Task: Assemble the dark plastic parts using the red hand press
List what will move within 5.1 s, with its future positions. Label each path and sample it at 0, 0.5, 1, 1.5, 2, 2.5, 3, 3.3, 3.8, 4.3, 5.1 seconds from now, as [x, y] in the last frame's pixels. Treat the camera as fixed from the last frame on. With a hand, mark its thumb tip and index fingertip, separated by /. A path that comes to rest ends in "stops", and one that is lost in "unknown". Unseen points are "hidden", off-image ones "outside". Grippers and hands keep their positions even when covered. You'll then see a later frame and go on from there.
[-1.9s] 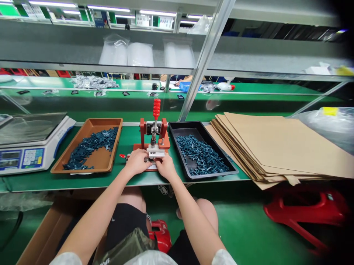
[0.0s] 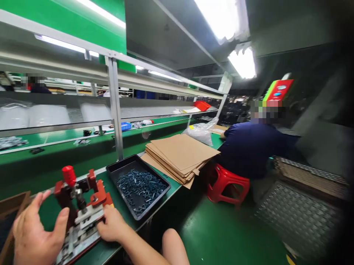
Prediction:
dark plastic body part: hidden hidden hidden hidden hidden outside [34, 248] [65, 236] [73, 224] hidden hidden
left hand: [69, 215]/[49, 194] [37, 238]/[48, 231] outside outside outside outside outside [62, 240]/[67, 237] [74, 225]/[76, 225] [68, 226]/[73, 224] [81, 229]/[86, 224]
right hand: [100, 223]/[92, 220] [94, 226]/[89, 220] outside [135, 200]/[134, 197] [140, 209]/[137, 210] [140, 197]/[137, 197] [122, 220]/[119, 223] [108, 221]/[103, 225] [111, 219]/[108, 221] stops

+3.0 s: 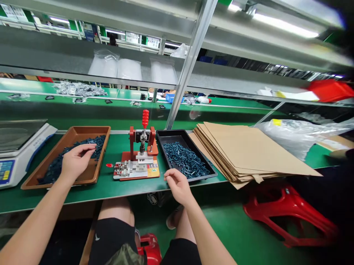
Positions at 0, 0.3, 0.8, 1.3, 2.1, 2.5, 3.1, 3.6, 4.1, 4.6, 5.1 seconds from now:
red press lever: [145, 118] [145, 118] [145, 118] [145, 118] [145, 118] [145, 118] [145, 118] [145, 118] [145, 118] [145, 118] [147, 128]
dark plastic body part: [114, 159] [130, 162] [132, 157] hidden hidden hidden hidden hidden hidden hidden hidden
left hand: [96, 149]/[96, 147] [129, 163]/[130, 163] [133, 158]/[134, 159] [130, 157]/[132, 157] [136, 163]/[138, 162] [138, 164]/[140, 162] [139, 170]/[141, 167] [139, 170]/[142, 167] [111, 149]/[108, 143] [131, 152]/[131, 144] [155, 126]/[152, 119]
right hand: [168, 174]/[165, 175] [155, 169]/[151, 169] [156, 168]/[154, 168] [154, 167]/[152, 165] [155, 168]/[153, 166] [154, 168]/[152, 166] [143, 166]/[141, 162] [144, 165]/[140, 162] [144, 165]/[139, 160] [147, 163]/[143, 160] [147, 165]/[141, 161]

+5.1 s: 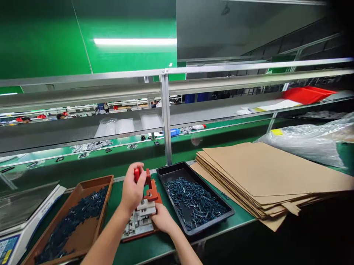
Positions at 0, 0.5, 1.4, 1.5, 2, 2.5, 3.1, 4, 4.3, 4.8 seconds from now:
red press lever: [137, 174] [137, 160] [137, 164] stops
dark plastic body part: hidden hidden hidden hidden hidden hidden hidden hidden [96, 207] [86, 197]
left hand: [143, 172]/[141, 166] [137, 157]/[139, 153] [116, 210]/[125, 209] [114, 211]/[124, 209] outside outside [91, 216]/[95, 209] [97, 210]/[100, 206] [95, 208]/[97, 208] [92, 198]/[92, 191]

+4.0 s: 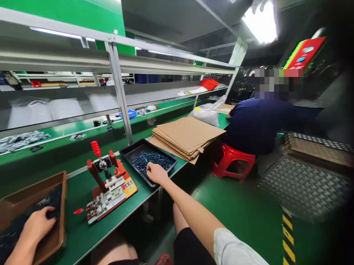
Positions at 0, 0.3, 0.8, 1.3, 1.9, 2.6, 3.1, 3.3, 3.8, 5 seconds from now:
dark plastic body part: hidden [47, 218] [24, 213] [104, 195] hidden hidden hidden hidden hidden hidden
dark plastic pin: hidden hidden [135, 181] [129, 186] [127, 187] hidden hidden hidden hidden hidden
left hand: [51, 219]/[54, 213] [46, 219]/[50, 217] [38, 209]/[34, 202] [103, 198]/[106, 197] [113, 195]/[113, 196] [115, 201]/[115, 196] [116, 201]/[115, 197] [115, 202]/[116, 196] [101, 188]/[98, 181] unknown
right hand: [149, 171]/[147, 170] [147, 172]/[146, 171] [137, 182]/[135, 182] [131, 188]/[129, 188] [130, 188]/[127, 189] [122, 191]/[120, 190] [120, 193]/[116, 193] stops

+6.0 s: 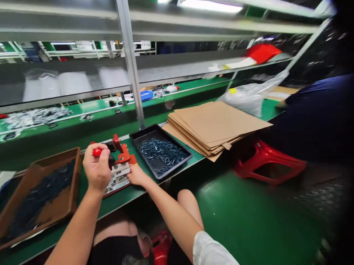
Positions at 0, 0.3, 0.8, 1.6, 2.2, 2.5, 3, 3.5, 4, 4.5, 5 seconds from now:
red press lever: [97, 152] [101, 150] [102, 153] [97, 132] stops
left hand: [106, 149]/[105, 149] [99, 150]/[106, 147] [100, 154]/[107, 148] [101, 165]/[93, 159] [90, 188]/[85, 184] [115, 229]/[117, 217] [91, 246]/[94, 235] outside [54, 256]/[59, 251] [60, 201]/[58, 200] [40, 196]/[44, 191]

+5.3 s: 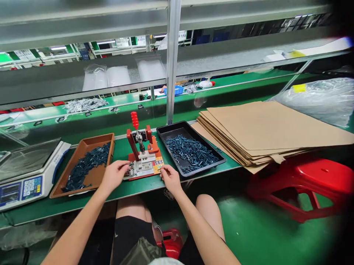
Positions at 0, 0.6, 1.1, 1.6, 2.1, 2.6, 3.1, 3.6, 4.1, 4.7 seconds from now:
red press lever: [135, 120] [135, 120] [135, 120] [135, 120] [135, 120] [135, 120] [135, 139] [140, 143] [143, 146] [134, 117]
left hand: [124, 165]/[126, 162] [143, 165]/[145, 165] [144, 166]/[145, 164] [145, 171]/[145, 168] [126, 163]/[124, 157] [132, 151]/[129, 145] [140, 130]/[147, 131] [148, 141]/[149, 132] [151, 143]/[148, 137] [136, 119]/[135, 110]
right hand: [161, 169]/[160, 170] [160, 170]/[160, 170] [158, 170]/[157, 168] [149, 166]/[147, 165] [150, 166]/[147, 165] [151, 164]/[148, 163] stops

